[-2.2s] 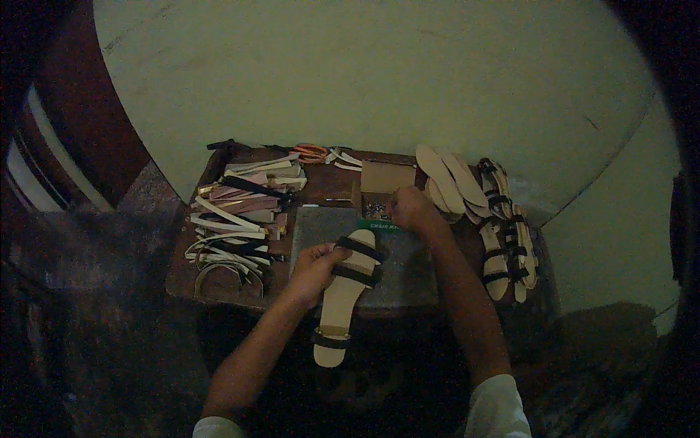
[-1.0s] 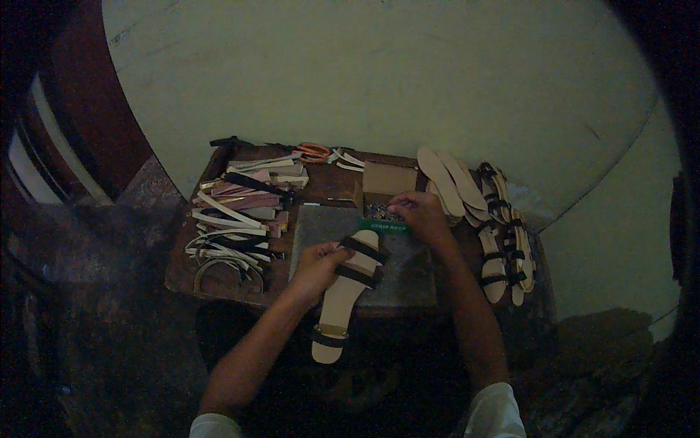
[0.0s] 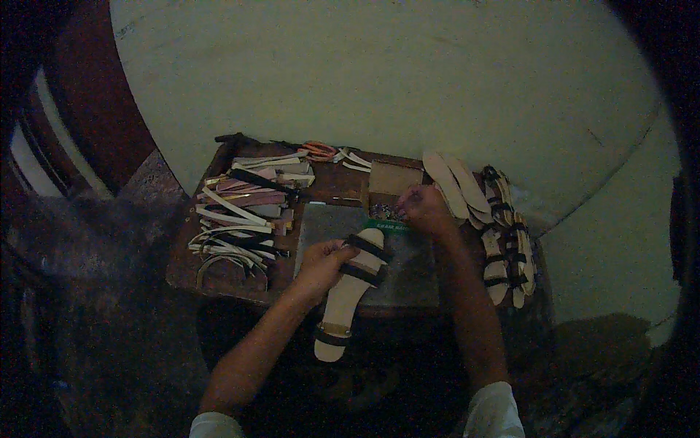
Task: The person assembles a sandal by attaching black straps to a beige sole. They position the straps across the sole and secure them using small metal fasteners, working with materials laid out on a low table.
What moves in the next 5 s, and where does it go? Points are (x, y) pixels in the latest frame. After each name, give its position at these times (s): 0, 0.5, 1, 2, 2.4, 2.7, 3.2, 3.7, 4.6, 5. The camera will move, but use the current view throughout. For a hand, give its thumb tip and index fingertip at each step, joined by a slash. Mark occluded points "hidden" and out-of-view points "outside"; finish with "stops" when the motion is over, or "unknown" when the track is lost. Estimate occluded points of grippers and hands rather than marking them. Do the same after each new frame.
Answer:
beige sandal with black straps: (348, 291) (350, 292) (354, 294) (353, 289) (352, 290) (350, 287) (352, 290) (339, 305) (337, 314) (336, 311)
small metal tack: hidden hidden (397, 251) (392, 248) (383, 252) (379, 257) hidden hidden hidden hidden
left hand: (354, 251)/(358, 251) (359, 250)/(362, 252) (354, 249)/(361, 252) (352, 248)/(357, 247) (349, 247)/(356, 248) (345, 245)/(350, 241) (353, 247)/(352, 245) (365, 267)/(365, 263) (367, 275)/(364, 273) (364, 271)/(363, 270)
right hand: (403, 201)/(402, 205) (405, 211)/(404, 212) (402, 243)/(397, 245) (398, 242)/(392, 248) (387, 249)/(384, 252) (385, 256)/(383, 250) (395, 258)/(393, 254) (390, 278)/(385, 272) (387, 288)/(382, 284) (386, 282)/(380, 278)

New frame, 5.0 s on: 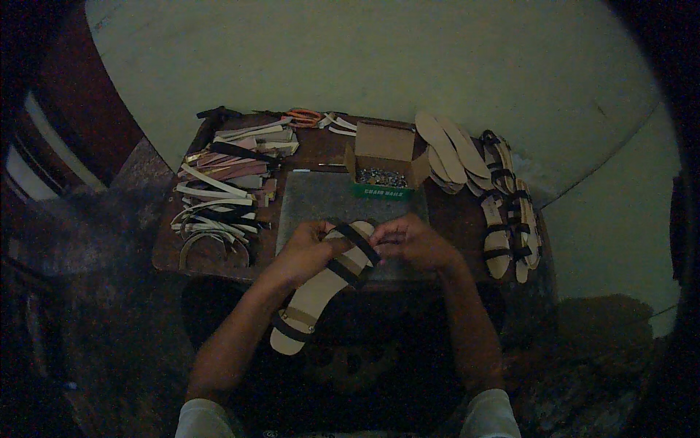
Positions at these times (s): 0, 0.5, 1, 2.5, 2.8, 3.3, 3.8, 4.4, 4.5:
beige sandal with black straps: (323, 287) (323, 288) (324, 286) (324, 284) (324, 272) (332, 265) (354, 265) (318, 241) (320, 243)
left hand: (350, 242)/(350, 241) (352, 244)/(352, 242) (351, 241)/(352, 238) (349, 240)/(348, 234) (338, 226)/(338, 219) (334, 217)/(334, 215) (349, 222)/(349, 218) (314, 196)/(311, 188) (316, 197)/(314, 192)
right hand: (375, 254)/(369, 249) (376, 259)/(369, 254) (374, 249)/(370, 235) (372, 250)/(358, 238) (372, 232)/(362, 222) (365, 230)/(361, 213) (367, 220)/(365, 216) (383, 185)/(382, 179) (385, 175)/(385, 171)

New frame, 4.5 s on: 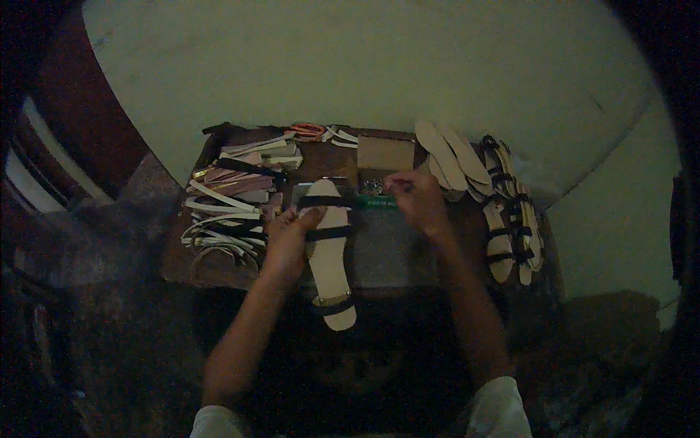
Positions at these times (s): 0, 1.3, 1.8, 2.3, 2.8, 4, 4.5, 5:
beige sandal with black straps: (326, 254) (339, 267) (341, 288) (340, 290) (337, 292) (344, 291) (348, 286) (353, 294)
small metal tack: hidden hidden (385, 219) (376, 234) hidden hidden hidden hidden
left hand: (321, 210)/(319, 205) (345, 227)/(342, 223) (357, 250)/(356, 243) (358, 254)/(359, 248) (356, 252)/(358, 247) (357, 250)/(362, 248) (356, 243)/(359, 242) (351, 242)/(355, 247)
right hand: (387, 186)/(387, 182) (398, 189)/(394, 182) (392, 217)/(389, 208) (376, 234)/(378, 231) (375, 236)/(376, 230) (378, 243)/(375, 236) (383, 238)/(378, 231) (383, 235)/(378, 231)

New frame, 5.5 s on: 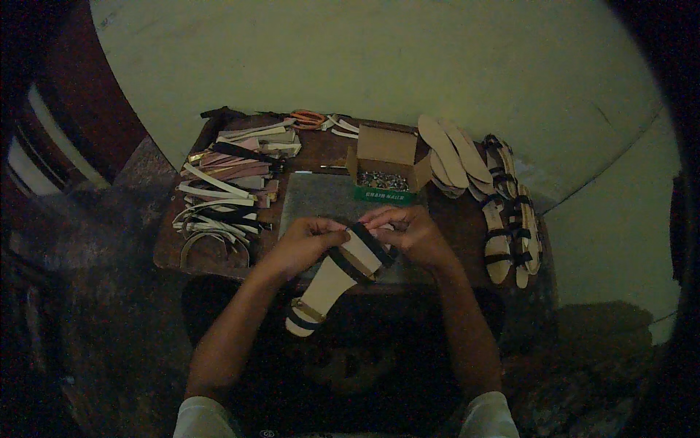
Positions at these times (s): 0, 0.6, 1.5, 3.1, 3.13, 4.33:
beige sandal with black straps: (334, 278) (342, 286) (341, 281) (342, 278) (342, 277) (364, 245)
left hand: (347, 237)/(349, 238) (346, 240)/(349, 242) (353, 246)/(357, 246) (353, 241)/(354, 240) (351, 240)/(352, 239) (335, 215)/(325, 199)
right hand: (375, 235)/(368, 227) (372, 241)/(368, 230) (368, 244)/(362, 229) (368, 234)/(363, 228) (370, 233)/(363, 226) (388, 196)/(382, 190)

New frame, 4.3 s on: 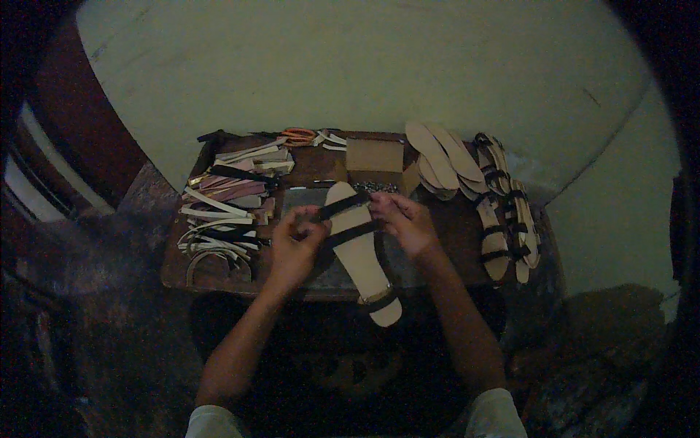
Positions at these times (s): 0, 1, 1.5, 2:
beige sandal with black straps: (359, 253) (368, 221) (369, 215) (360, 217)
left hand: (328, 227)/(318, 212) (317, 222)/(313, 204) (321, 232)/(313, 207) (350, 238)/(340, 225)
right hand: (378, 204)/(373, 199) (372, 219)/(383, 197) (376, 213)/(387, 192) (372, 215)/(382, 197)

